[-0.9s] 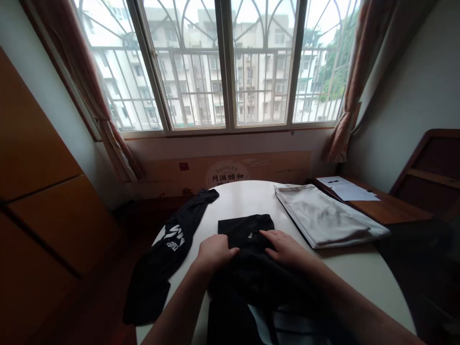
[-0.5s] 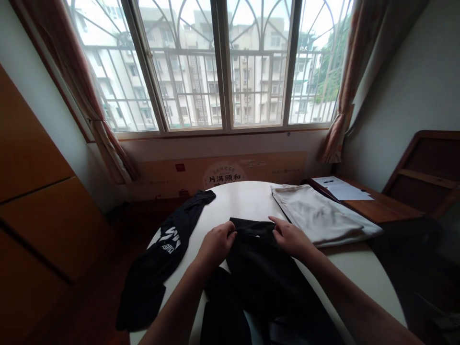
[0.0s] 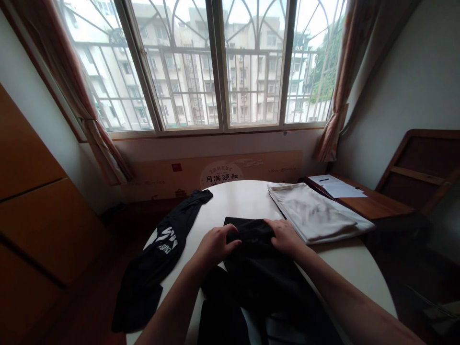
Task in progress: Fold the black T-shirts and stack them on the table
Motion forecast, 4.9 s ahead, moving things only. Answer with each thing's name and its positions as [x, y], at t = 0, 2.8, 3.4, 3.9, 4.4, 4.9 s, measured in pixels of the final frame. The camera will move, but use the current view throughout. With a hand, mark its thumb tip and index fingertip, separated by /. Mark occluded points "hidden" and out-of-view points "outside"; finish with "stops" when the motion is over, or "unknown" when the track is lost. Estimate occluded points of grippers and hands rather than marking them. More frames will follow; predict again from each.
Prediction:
black Nike T-shirt: [259, 280] [294, 291] [248, 244] [250, 248] [251, 249] [253, 255]
right hand: [276, 238]/[263, 220] outside [271, 165]/[275, 165] [262, 184]/[266, 184] [266, 182]/[268, 177] [315, 180]/[314, 171]

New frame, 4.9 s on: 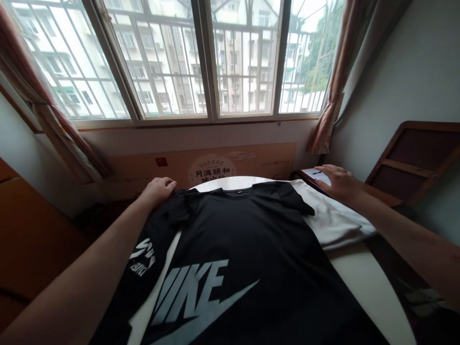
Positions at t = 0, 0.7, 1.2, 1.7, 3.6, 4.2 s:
black Nike T-shirt: [244, 259] [244, 259] [244, 262] [247, 269] [256, 289] [239, 257]
left hand: [176, 183]/[173, 184] outside outside outside [173, 338]/[183, 325] [278, 210]/[277, 202]
right hand: [316, 180]/[315, 168] outside outside outside [393, 292]/[370, 280] [301, 197]/[299, 194]

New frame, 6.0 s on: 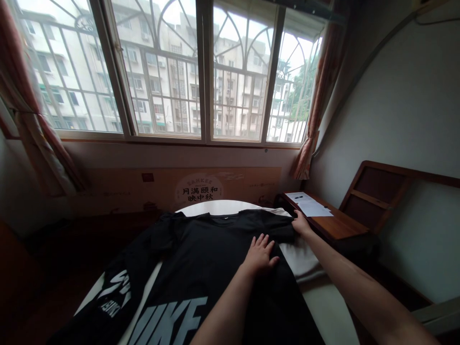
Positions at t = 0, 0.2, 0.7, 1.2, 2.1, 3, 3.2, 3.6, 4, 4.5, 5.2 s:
black Nike T-shirt: [221, 286] [222, 286] [223, 286] [222, 288] [222, 288] [233, 280] [232, 281] stops
left hand: [280, 259]/[275, 241] [284, 263]/[282, 247] [277, 260]/[279, 248] [247, 231]/[253, 231] [240, 226]/[241, 228] [155, 229]/[152, 230] [154, 229]/[154, 229] [160, 227]/[152, 217] [173, 226]/[179, 214] [173, 257]/[185, 235] [164, 253]/[172, 251]

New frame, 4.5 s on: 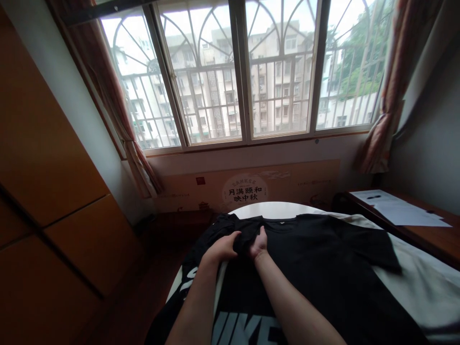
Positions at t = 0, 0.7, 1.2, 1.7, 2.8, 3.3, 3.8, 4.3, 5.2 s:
left hand: [236, 256]/[244, 235] [227, 251]/[234, 250] [231, 254]/[237, 241] [227, 257]/[239, 255] [229, 259]/[230, 253] [228, 258]/[229, 255] [229, 240]/[236, 239] [251, 246]/[247, 234] [258, 229]/[249, 221]
right hand: [260, 223]/[242, 222] [260, 221]/[253, 219] [253, 223]/[253, 215] [252, 228]/[249, 220] [240, 213]/[241, 211] [234, 215]/[236, 215] [244, 211]/[240, 208] [280, 219]/[277, 209] [373, 233]/[379, 235]

